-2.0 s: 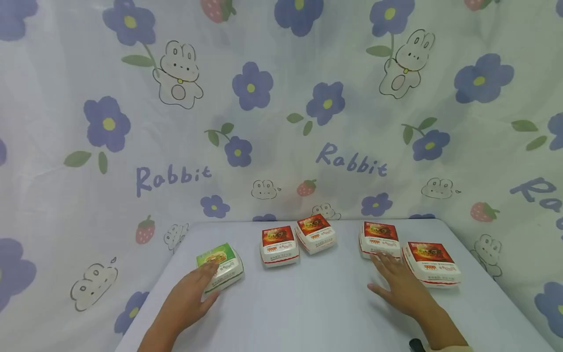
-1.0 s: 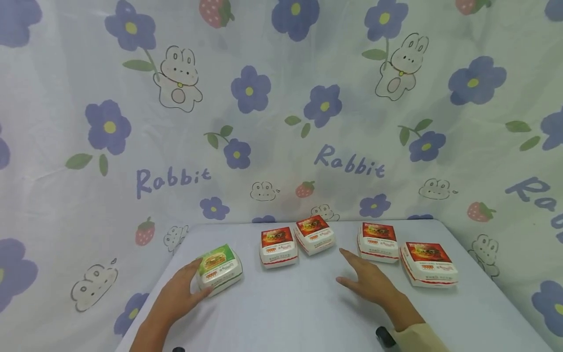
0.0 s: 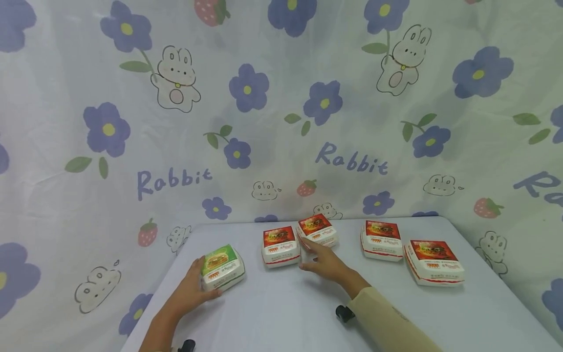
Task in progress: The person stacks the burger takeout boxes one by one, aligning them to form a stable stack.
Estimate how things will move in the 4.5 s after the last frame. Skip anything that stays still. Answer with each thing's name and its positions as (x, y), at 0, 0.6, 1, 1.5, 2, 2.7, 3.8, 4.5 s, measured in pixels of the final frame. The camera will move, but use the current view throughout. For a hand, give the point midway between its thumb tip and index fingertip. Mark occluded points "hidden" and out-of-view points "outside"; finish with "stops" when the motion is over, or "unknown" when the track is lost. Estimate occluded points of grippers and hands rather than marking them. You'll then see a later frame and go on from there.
green-topped burger box: (223, 268) (224, 267) (224, 268) (228, 264) (232, 257) (239, 253) (262, 250) (283, 253)
red-topped burger box: (281, 246) (281, 246) (280, 246) (284, 247) (290, 251) (295, 259) (303, 276) (304, 280)
left hand: (202, 276) (203, 273) (203, 274) (206, 268) (211, 262) (219, 258) (242, 255) (264, 256)
right hand: (291, 254) (282, 250) (277, 250) (283, 252) (289, 254) (296, 265) (305, 284) (309, 275)

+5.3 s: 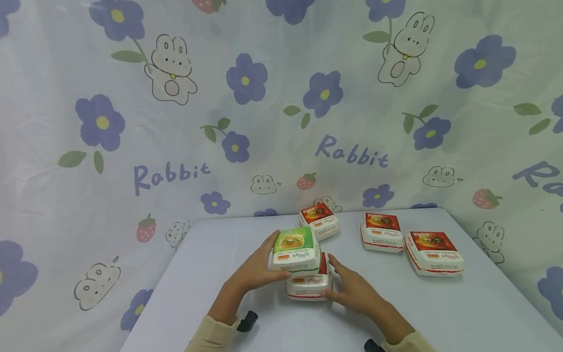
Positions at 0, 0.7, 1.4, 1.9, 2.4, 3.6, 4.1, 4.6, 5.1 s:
green-topped burger box: (296, 251) (305, 257) (308, 259) stops
red-topped burger box: (309, 281) (309, 291) stops
left hand: (276, 252) (285, 257) (289, 260) (286, 263) stops
right hand: (315, 275) (315, 267) (317, 270) (318, 272) (320, 271) (320, 269) (324, 267) stops

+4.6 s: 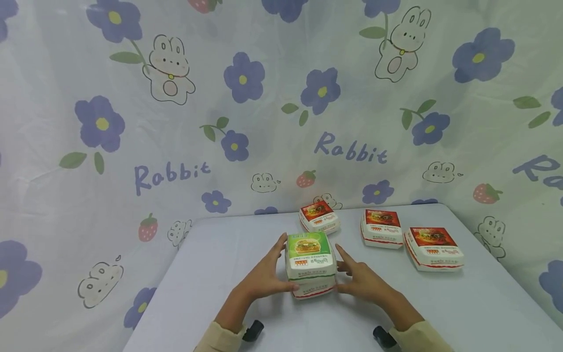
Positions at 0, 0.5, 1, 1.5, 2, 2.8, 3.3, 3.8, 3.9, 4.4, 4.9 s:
right hand: (325, 267) (324, 264) (321, 258) (322, 261) (321, 265) (322, 261) (320, 261) (325, 263) (327, 262) (331, 242) (328, 231)

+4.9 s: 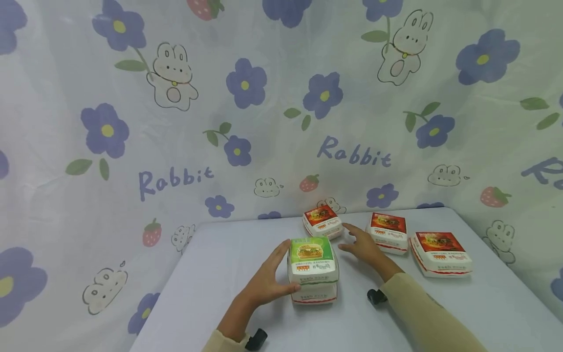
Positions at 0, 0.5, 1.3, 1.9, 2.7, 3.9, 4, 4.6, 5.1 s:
red-topped burger box: (323, 222) (324, 221) (323, 220) (322, 219) (325, 222) (332, 205) (332, 206) (325, 217) (319, 226)
left hand: (287, 263) (287, 263) (288, 263) (286, 264) (288, 264) (289, 255) (290, 255) (288, 253) (286, 246)
right hand: (332, 236) (329, 229) (325, 227) (321, 225) (326, 226) (333, 210) (333, 210) (328, 220) (323, 228)

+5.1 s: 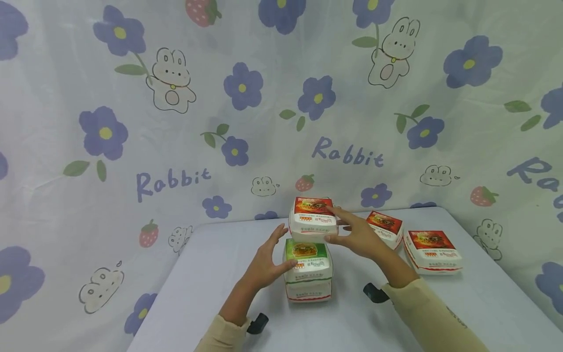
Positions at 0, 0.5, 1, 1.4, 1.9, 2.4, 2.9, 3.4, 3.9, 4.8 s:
red-topped burger box: (313, 219) (309, 225) (306, 227) (305, 229) (307, 233) (307, 235) stops
right hand: (317, 223) (312, 228) (311, 230) (312, 234) (315, 239) (316, 242) stops

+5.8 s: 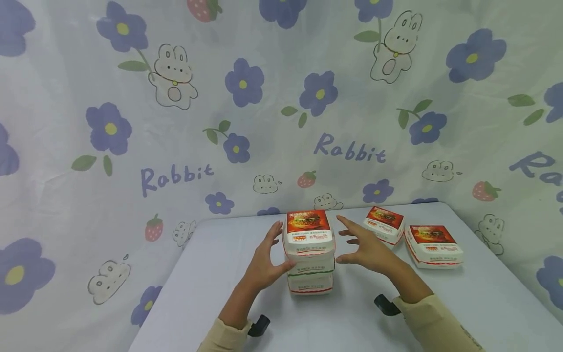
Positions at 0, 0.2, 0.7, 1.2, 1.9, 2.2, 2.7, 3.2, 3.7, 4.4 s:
red-topped burger box: (384, 226) (384, 226) (384, 226) (384, 226) (380, 226) (376, 226) (373, 227) (367, 218) (361, 210) (355, 204)
red-topped burger box: (434, 246) (434, 246) (434, 246) (434, 246) (444, 244) stops
right hand: (328, 239) (337, 239) (365, 236) (378, 236) (381, 232) (377, 231) (373, 231) (367, 223) (363, 214) (355, 205)

